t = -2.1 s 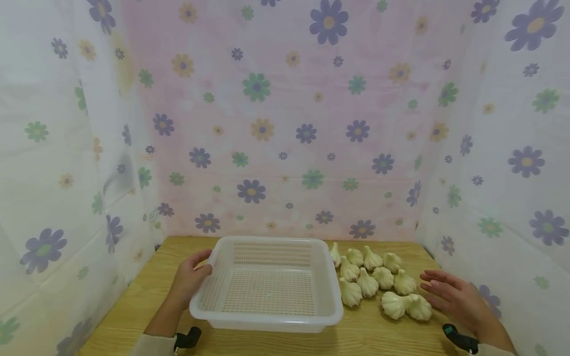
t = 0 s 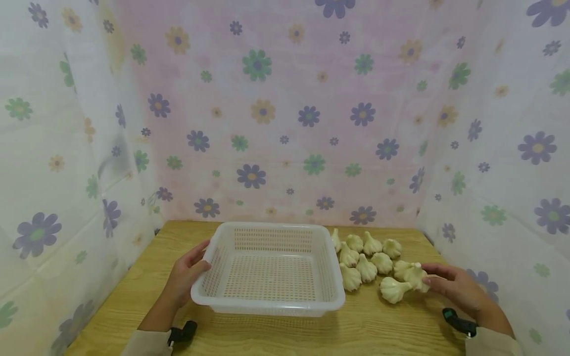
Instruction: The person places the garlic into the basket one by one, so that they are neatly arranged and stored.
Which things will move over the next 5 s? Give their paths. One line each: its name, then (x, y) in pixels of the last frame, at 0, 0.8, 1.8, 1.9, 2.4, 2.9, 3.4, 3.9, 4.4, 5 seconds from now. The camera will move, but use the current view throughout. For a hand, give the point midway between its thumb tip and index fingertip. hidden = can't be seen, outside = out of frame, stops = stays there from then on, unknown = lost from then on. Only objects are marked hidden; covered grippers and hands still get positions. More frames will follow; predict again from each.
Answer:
garlic bulb: (416, 278) (405, 266) (352, 239) (346, 236) (318, 229) (291, 226) (272, 232) (258, 241) (246, 248) (241, 253)
right hand: (428, 274) (421, 260) (363, 235) (357, 233) (327, 226) (299, 223) (279, 229) (265, 238) (253, 247) (251, 253)

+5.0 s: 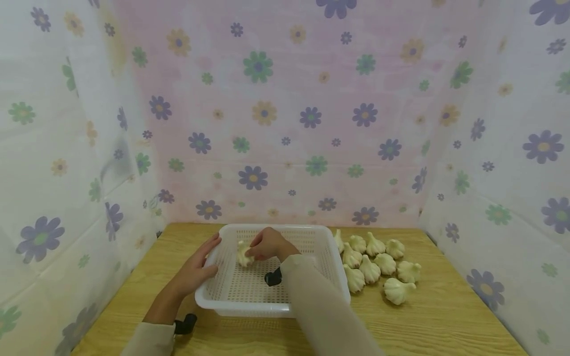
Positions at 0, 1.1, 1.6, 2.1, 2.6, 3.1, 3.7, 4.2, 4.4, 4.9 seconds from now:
right hand: (253, 255) (251, 254) (253, 251) (262, 235) (310, 235) (368, 243) (402, 258) (405, 276) (404, 280) (403, 285)

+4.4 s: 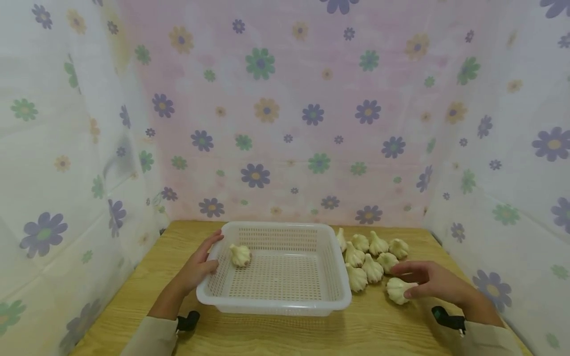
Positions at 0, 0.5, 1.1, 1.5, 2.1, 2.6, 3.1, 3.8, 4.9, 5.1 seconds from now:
garlic bulb: (398, 291) (399, 288) (395, 282) (395, 275) (381, 259) (359, 244) (329, 236) (294, 233) (277, 241) (276, 244)
right hand: (407, 280) (407, 285) (404, 279) (404, 272) (390, 258) (368, 244) (335, 237) (299, 233) (283, 242) (282, 242)

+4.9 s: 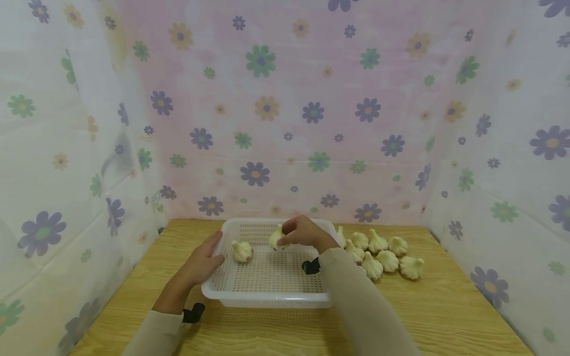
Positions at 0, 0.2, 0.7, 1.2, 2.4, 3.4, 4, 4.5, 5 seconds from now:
garlic bulb: (278, 239) (276, 242) (269, 246) (260, 250) stops
right hand: (283, 240) (282, 240) (276, 244) (267, 247) (267, 246) (269, 239) (272, 227) (301, 225) (332, 230)

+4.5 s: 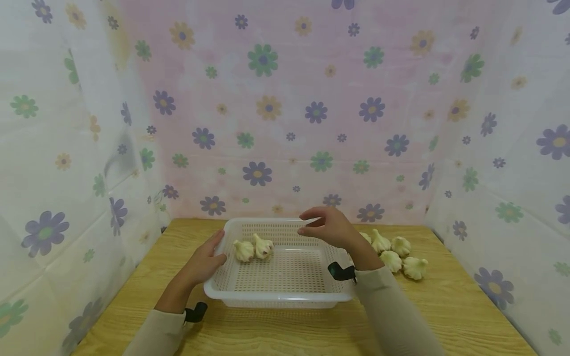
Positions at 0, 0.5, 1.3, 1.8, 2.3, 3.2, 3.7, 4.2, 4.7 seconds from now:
garlic bulb: (361, 276) (361, 276) (361, 276) (361, 276) (361, 276) (361, 276) (358, 276) (358, 273) (357, 265)
right hand: (303, 226) (335, 231) (361, 253) (364, 261) (363, 267) (359, 274) (358, 279) (359, 273) (359, 265)

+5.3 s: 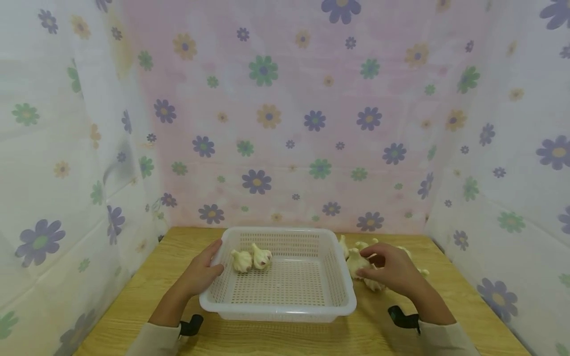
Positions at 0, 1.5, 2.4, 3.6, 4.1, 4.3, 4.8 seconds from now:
garlic bulb: (358, 265) (300, 245) (290, 254) (281, 256) stops
right hand: (363, 265) (304, 244) (296, 252) (289, 255) stops

